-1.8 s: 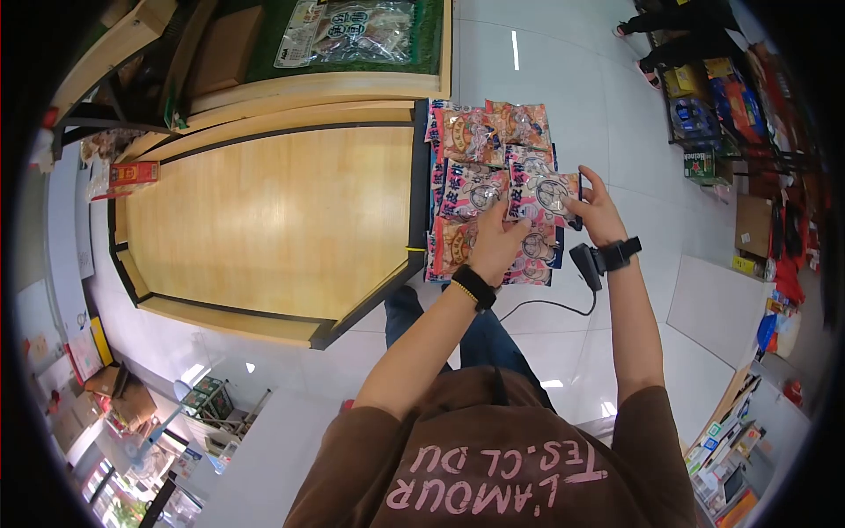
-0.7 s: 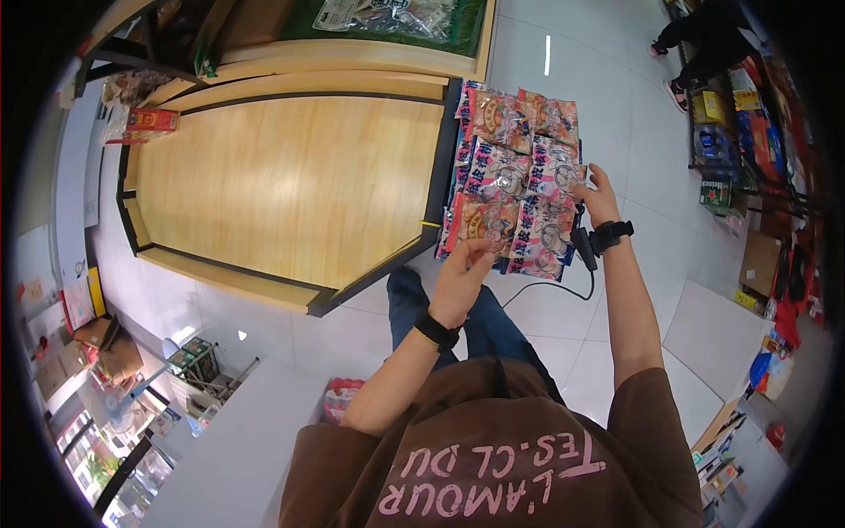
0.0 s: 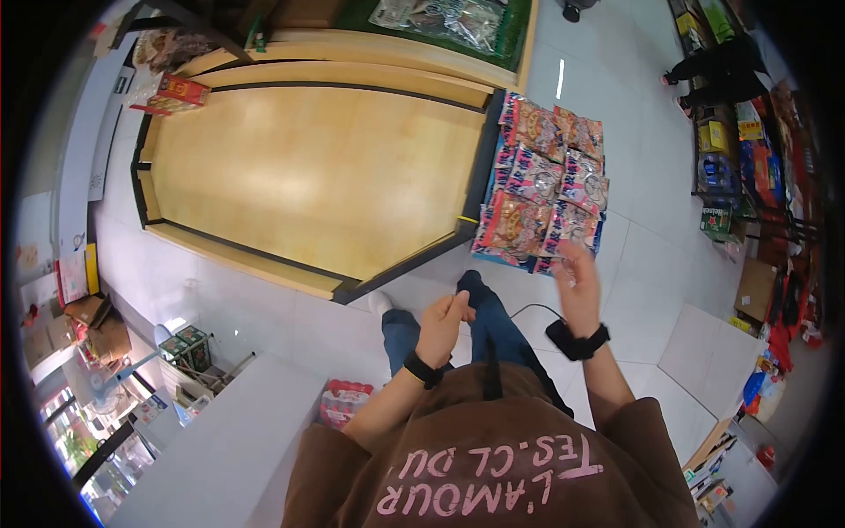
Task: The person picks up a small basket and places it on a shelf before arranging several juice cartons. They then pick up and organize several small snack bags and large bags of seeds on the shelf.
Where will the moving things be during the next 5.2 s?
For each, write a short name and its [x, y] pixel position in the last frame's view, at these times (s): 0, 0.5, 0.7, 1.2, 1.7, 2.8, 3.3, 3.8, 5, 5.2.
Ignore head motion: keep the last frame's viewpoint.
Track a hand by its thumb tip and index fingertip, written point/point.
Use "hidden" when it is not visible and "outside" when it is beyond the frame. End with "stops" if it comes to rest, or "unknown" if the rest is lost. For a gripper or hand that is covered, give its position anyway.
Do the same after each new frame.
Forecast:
red juice carton with silver top: [180, 91] [180, 91] [180, 91] [180, 91] [180, 91] [188, 132] [326, 124] [447, 96] [465, 92] [465, 92]
left hand: [464, 296]/[470, 311] [263, 365]/[263, 360] [214, 363]/[216, 359] [150, 283]/[155, 279] [116, 148]/[125, 139] [149, 151]/[156, 136] [261, 146]/[277, 119] [413, 117]/[417, 81] [187, 164]/[199, 153] [146, 157]/[155, 148]
right hand: [557, 268]/[562, 250] [279, 372]/[276, 361] [230, 371]/[227, 361] [157, 272]/[158, 265] [138, 149]/[143, 129] [158, 142]/[157, 117] [288, 131]/[284, 92] [446, 101]/[444, 55] [158, 176]/[166, 154] [143, 173]/[153, 154]

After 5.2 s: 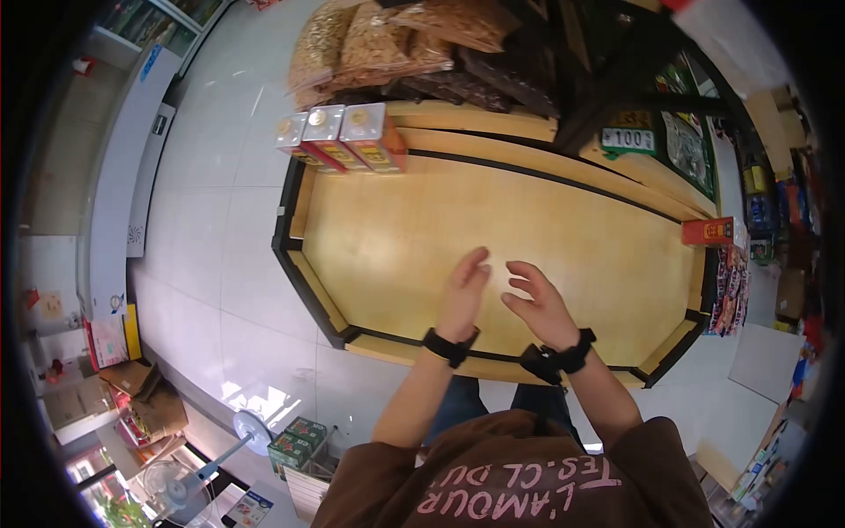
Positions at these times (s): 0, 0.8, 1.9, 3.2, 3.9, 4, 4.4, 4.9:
red juice carton with silver top: [372, 136] [375, 133] [676, 240] [700, 224] stops
left hand: [486, 267]/[484, 250] [358, 158]/[344, 139] [697, 271]/[690, 240] [710, 276]/[703, 254] [517, 256]/[518, 246] [441, 242]/[443, 230] [298, 165]/[303, 158] [302, 152]/[307, 144]
right hand: [505, 299]/[510, 266] [376, 140]/[365, 102] [702, 256]/[703, 225] [731, 237]/[728, 209] [538, 290]/[527, 264] [461, 275]/[457, 253] [332, 175]/[341, 134] [336, 143]/[332, 106]

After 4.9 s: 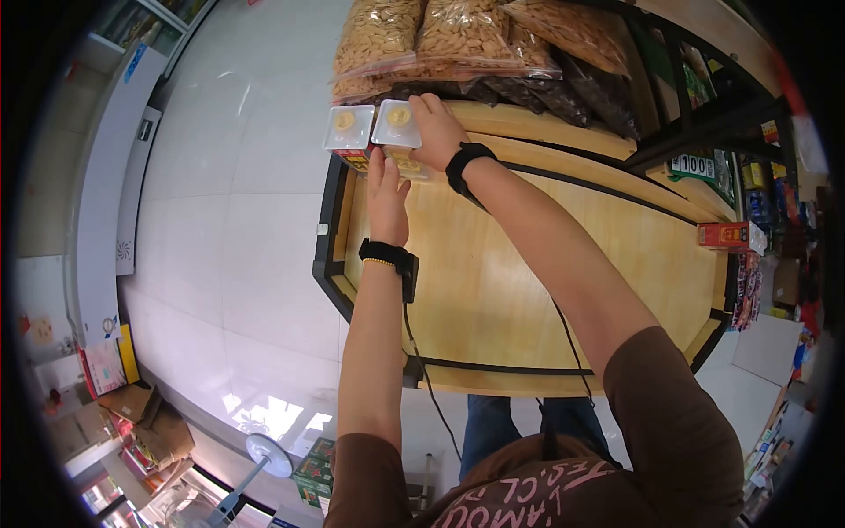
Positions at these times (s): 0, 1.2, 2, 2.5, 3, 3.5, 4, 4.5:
red juice carton with silver top: [399, 131] [693, 297] [730, 268] [730, 264] [726, 259] [734, 260] stops
left hand: [385, 159]/[380, 148] [732, 318]/[727, 301] [760, 300]/[752, 273] [767, 296]/[760, 272] [760, 297]/[754, 274] [730, 319]/[721, 309] [624, 325]/[624, 313] [342, 178]/[350, 177]
right hand: [416, 149]/[413, 102] [732, 323]/[739, 292] [755, 287]/[762, 263] [756, 282]/[763, 259] [752, 275]/[765, 256] [748, 294]/[755, 281] [639, 326]/[635, 316] [411, 191]/[419, 145]

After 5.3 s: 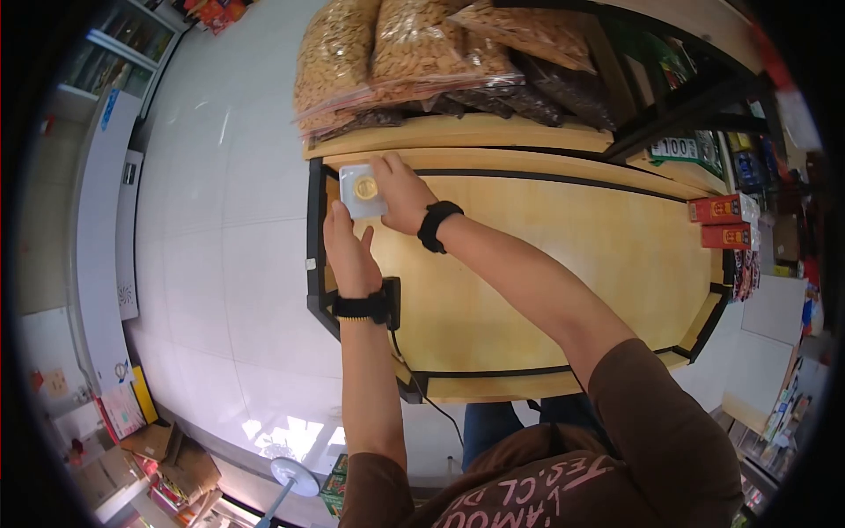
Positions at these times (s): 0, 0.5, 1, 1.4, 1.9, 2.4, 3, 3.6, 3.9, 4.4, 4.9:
red juice carton with silver top: [363, 190] [595, 263] [708, 253] [717, 234] [714, 230] [714, 225] [725, 231] [721, 237] stops
left hand: [334, 203]/[343, 201] [638, 290]/[623, 283] [742, 270]/[733, 267] [748, 254]/[735, 245] [727, 238]/[724, 245] [732, 237]/[726, 241] [715, 321]/[707, 316] [566, 478]/[567, 469] [494, 513]/[493, 505] [489, 496]/[493, 489] [372, 482]/[377, 486]
right hand: [387, 209]/[375, 166] [642, 295]/[641, 253] [737, 270]/[743, 246] [745, 252]/[751, 228] [745, 252]/[752, 231] [745, 248]/[752, 229] [749, 262]/[760, 246] [586, 491]/[585, 485] [561, 497]/[559, 489] [532, 471]/[530, 460] [425, 467]/[421, 458]

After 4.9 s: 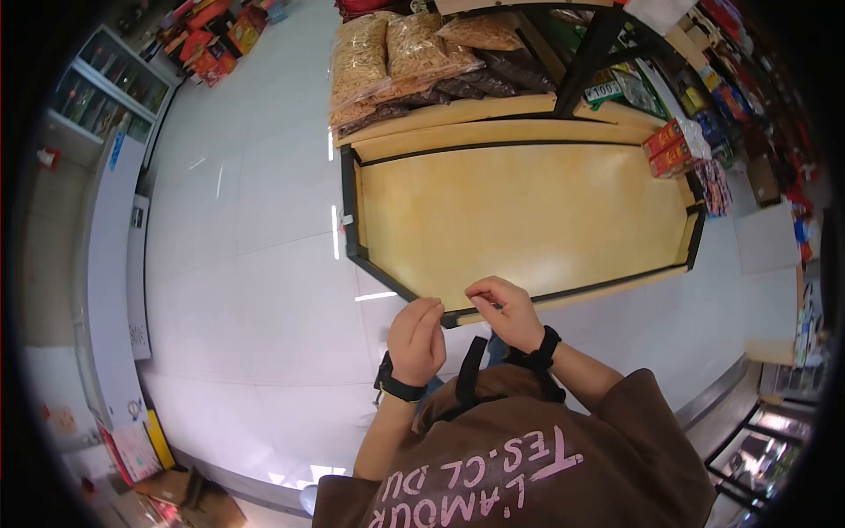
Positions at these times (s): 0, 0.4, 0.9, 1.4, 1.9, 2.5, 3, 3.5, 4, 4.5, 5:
large clear bag of pale seeds: [362, 57] [362, 57] [362, 57] [362, 57] [362, 70] [353, 92] [399, 235] [502, 327] [613, 273] [665, 206] [655, 141]
left hand: [432, 321]/[439, 307] [294, 316]/[299, 310] [296, 239]/[304, 234] [295, 97]/[297, 90] [352, 25]/[354, 31] [329, 51]/[333, 56] [338, 193]/[346, 193] [446, 286]/[478, 297] [570, 237]/[603, 249] [640, 195]/[655, 194] [655, 145]/[645, 155]
right hand: [478, 300]/[472, 290] [353, 311]/[350, 303] [337, 244]/[336, 237] [329, 136]/[345, 130] [352, 94]/[372, 102] [343, 119]/[356, 120] [388, 284]/[439, 267] [518, 399]/[565, 360] [662, 305]/[671, 258] [712, 198]/[710, 186] [686, 130]/[683, 126]

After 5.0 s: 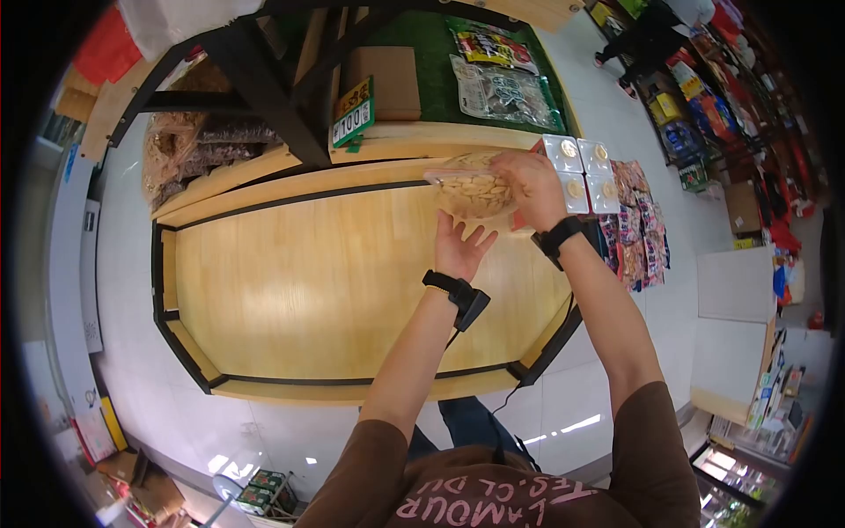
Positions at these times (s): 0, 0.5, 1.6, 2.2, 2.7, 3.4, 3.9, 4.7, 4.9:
large clear bag of pale seeds: [186, 109] [186, 109] [186, 109] [186, 109] [186, 109] [196, 114] [156, 141] [200, 330] [206, 360]
left hand: [438, 208]/[451, 214] [453, 183]/[461, 188] [369, 355]/[379, 348] [222, 389]/[233, 400] [160, 344]/[169, 344] unknown
right hand: [510, 176]/[499, 168] [517, 159]/[511, 137] [402, 309]/[404, 293] [232, 391]/[235, 379] [152, 215]/[169, 210] [192, 112]/[202, 108] [163, 155]/[166, 157] [241, 381]/[241, 368] [236, 415]/[246, 387]

